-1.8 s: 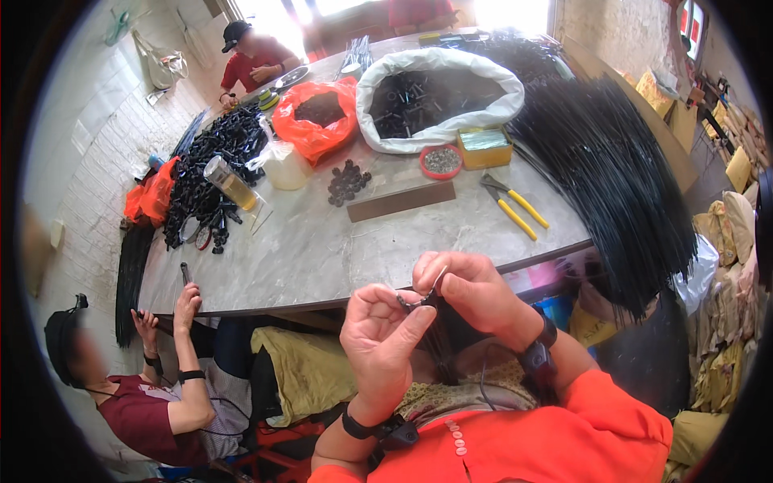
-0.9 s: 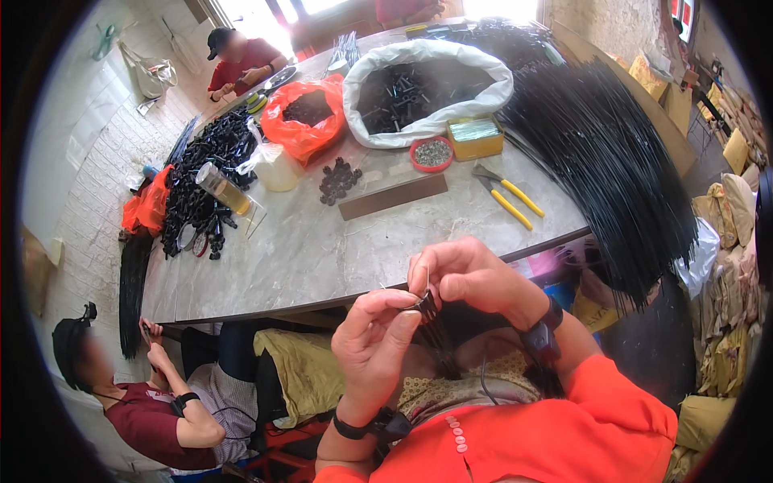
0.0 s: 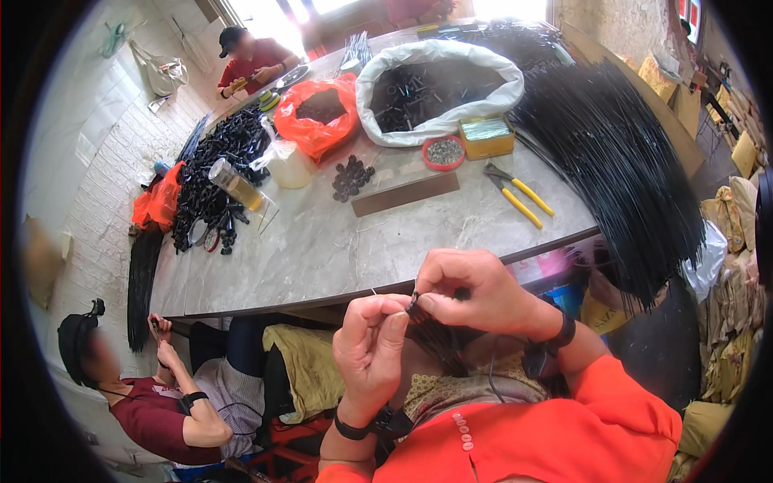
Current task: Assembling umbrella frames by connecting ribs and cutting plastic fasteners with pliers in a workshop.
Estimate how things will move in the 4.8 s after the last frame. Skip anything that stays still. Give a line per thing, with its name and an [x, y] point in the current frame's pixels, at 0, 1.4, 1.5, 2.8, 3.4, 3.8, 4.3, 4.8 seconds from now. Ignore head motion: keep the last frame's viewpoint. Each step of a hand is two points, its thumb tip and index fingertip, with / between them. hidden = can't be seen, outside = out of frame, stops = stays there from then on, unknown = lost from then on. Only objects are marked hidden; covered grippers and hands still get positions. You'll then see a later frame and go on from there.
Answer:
bundle of black umbrella ribs threaded on wire: [437, 337] [437, 349] [437, 349] [446, 349] [450, 360] [424, 325] [398, 298] [391, 298]
round black plastic hub: hidden hidden hidden hidden hidden hidden [367, 170] [385, 174]
left hand: [402, 314]/[397, 308] [426, 329]/[404, 294] [427, 331]/[404, 295] [426, 341]/[418, 312] [427, 340]/[417, 316] [397, 304]/[392, 282] [391, 292]/[386, 276] [385, 291]/[379, 275]
right hand: [425, 301]/[425, 295] [434, 325]/[434, 312] [434, 325]/[434, 312] [455, 299]/[452, 310] [451, 301]/[451, 310] [416, 265]/[417, 274] [381, 181]/[378, 173] [386, 178]/[387, 172]

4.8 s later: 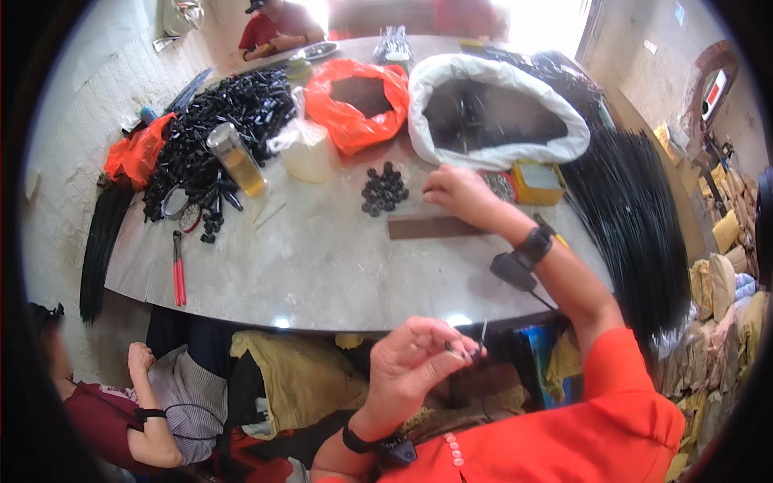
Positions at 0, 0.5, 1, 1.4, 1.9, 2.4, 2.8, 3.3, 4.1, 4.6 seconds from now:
bundle of black umbrella ribs threaded on wire: [465, 366] [496, 381] [499, 387] [496, 392] [494, 393] [493, 397] [499, 402] [496, 406] stops
round black plastic hub: [425, 197] [496, 324] [506, 343] [504, 350] [503, 358] [500, 364] [482, 378] [466, 381] [449, 390] [454, 395]
left hand: [457, 356]/[452, 338] [492, 360]/[470, 319] [496, 363]/[473, 323] [493, 365]/[470, 325] [492, 368]/[472, 335] [493, 369]/[470, 339] [484, 388]/[482, 361] [468, 391]/[467, 368] [453, 401]/[451, 373] [455, 401]/[454, 378]
right hand: [427, 202]/[427, 195] [509, 312]/[488, 316] [521, 332]/[491, 332] [515, 341]/[492, 337] [510, 355]/[495, 350] [512, 369]/[492, 357] [497, 382]/[469, 340] [493, 386]/[483, 358] [468, 398]/[473, 384] [474, 387]/[470, 376]

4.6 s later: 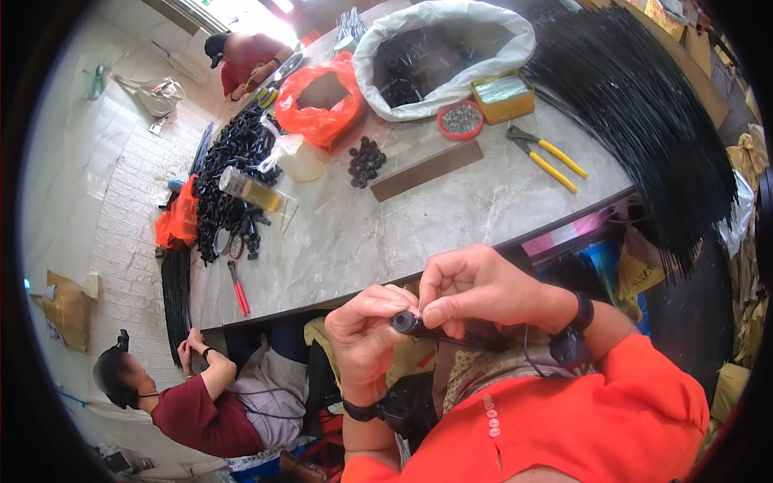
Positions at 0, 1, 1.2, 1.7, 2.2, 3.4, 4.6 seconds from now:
bundle of black umbrella ribs threaded on wire: [459, 339] [441, 350] [438, 352] [439, 359] [434, 363] [488, 326] [502, 323]
round black plastic hub: [405, 322] [392, 339] [393, 340] [396, 348] [395, 353] [499, 285] [522, 271]
left hand: [409, 329]/[399, 306] [396, 350]/[391, 327] [398, 351]/[390, 327] [403, 355]/[388, 333] [396, 361]/[388, 341] [489, 305]/[462, 240] [512, 296]/[499, 269]
right hand: [428, 315]/[426, 304] [422, 338]/[418, 324] [423, 348]/[418, 327] [423, 353]/[424, 335] [424, 359]/[425, 346] [505, 301]/[495, 271] [523, 294]/[516, 261]

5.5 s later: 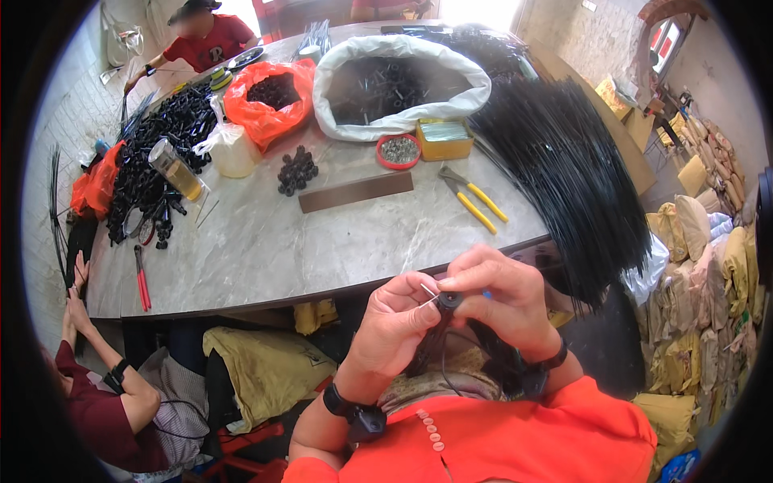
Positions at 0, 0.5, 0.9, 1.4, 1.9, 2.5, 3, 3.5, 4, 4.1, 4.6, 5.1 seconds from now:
bundle of black umbrella ribs threaded on wire: [434, 341] [407, 331] [382, 331] [376, 336] [391, 341] [381, 332] [381, 350] [381, 359] [385, 364] [384, 364] [378, 358] [371, 350]
round black plastic hub: [449, 299] [401, 289] [358, 293] [354, 312] [364, 304] [352, 302] [357, 317] [356, 324] [365, 327] [366, 327] [357, 317] [347, 309]
yellow-handled pliers: [471, 197] [471, 197] [471, 197] [471, 197] [471, 197] [471, 197] [478, 193] [446, 315] [445, 318] [446, 317] [439, 300] [430, 289]
left hand: [433, 308]/[435, 288] [383, 292]/[412, 280] [379, 304]/[348, 277] [368, 328]/[348, 297] [380, 312]/[362, 288] [361, 306]/[342, 287] [370, 332]/[353, 302] [373, 342]/[355, 307] [381, 347]/[362, 312] [382, 346]/[363, 313] [375, 334]/[354, 308] [360, 320]/[338, 294]
right hand: [454, 308]/[444, 286] [417, 307]/[412, 286] [372, 325]/[381, 305] [368, 357]/[364, 370] [391, 332]/[391, 287] [427, 230]/[441, 200] [484, 194]/[474, 210] [469, 337]/[444, 314] [469, 341]/[440, 315] [470, 339]/[443, 316] [458, 324]/[449, 286] [448, 298]/[432, 260]

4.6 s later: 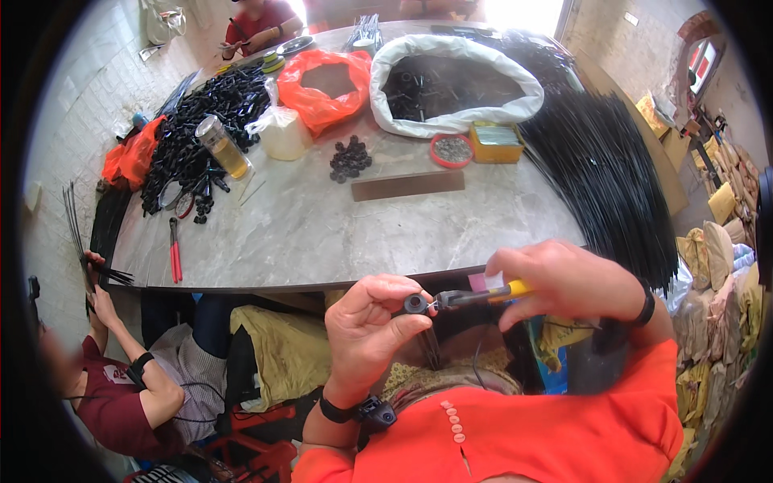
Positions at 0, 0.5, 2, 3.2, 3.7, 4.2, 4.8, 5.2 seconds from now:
bundle of black umbrella ribs threaded on wire: [430, 345] [423, 338] [442, 335] [448, 337] [448, 340] [443, 329] [450, 333] [451, 335]
round black plastic hub: [414, 304] [405, 295] [420, 299] [433, 305] [432, 301] [426, 290] [433, 293] [432, 293]
yellow-handled pliers: [490, 295] [489, 281] [502, 287] [497, 330] [505, 334] [494, 322] [489, 313] [491, 312]
left hand: [429, 322]/[413, 295] [415, 308]/[397, 280] [433, 315]/[415, 287] [439, 323]/[430, 291] [438, 318]/[430, 290] [435, 309]/[424, 282] [442, 312]/[429, 285] [444, 313]/[428, 288]
right hand: [505, 320]/[499, 282] [503, 292]/[496, 254] [512, 301]/[507, 260] [512, 368]/[488, 333] [518, 361]/[497, 352] [493, 353]/[488, 342] [490, 336]/[486, 284] [491, 335]/[488, 282]

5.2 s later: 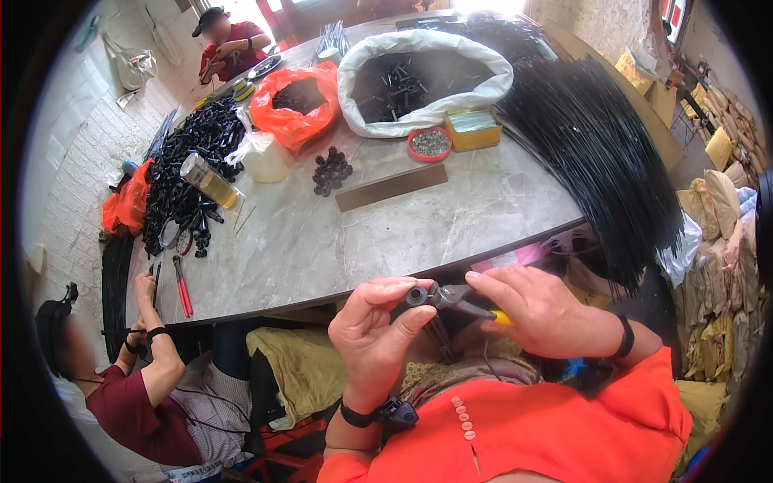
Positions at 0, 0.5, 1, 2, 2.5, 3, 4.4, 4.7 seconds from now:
bundle of black umbrella ribs threaded on wire: [441, 334] [442, 336] [407, 319] [403, 307] [409, 320] [422, 331] [436, 330] [429, 333]
round black plastic hub: [415, 296] [418, 298] [376, 292] [374, 287] [379, 295] [394, 299] [397, 301] [389, 306]
yellow-handled pliers: [481, 305] [481, 306] [467, 235] [484, 200] stops
tiny metal sleeve: hidden hidden hidden hidden hidden [436, 143] [430, 279] [407, 304]
left hand: [431, 313]/[410, 291] [431, 313]/[410, 291] [388, 302]/[374, 282] [385, 300]/[368, 276] [391, 308]/[373, 284] [404, 310]/[387, 290] [410, 313]/[389, 290] [403, 319]/[379, 296]
right hand: [488, 327]/[474, 275] [488, 317]/[481, 286] [469, 262]/[477, 233] [446, 151]/[444, 150] [435, 133]/[439, 132] [446, 134]/[442, 139] [436, 270]/[437, 265] [412, 309]/[412, 300]

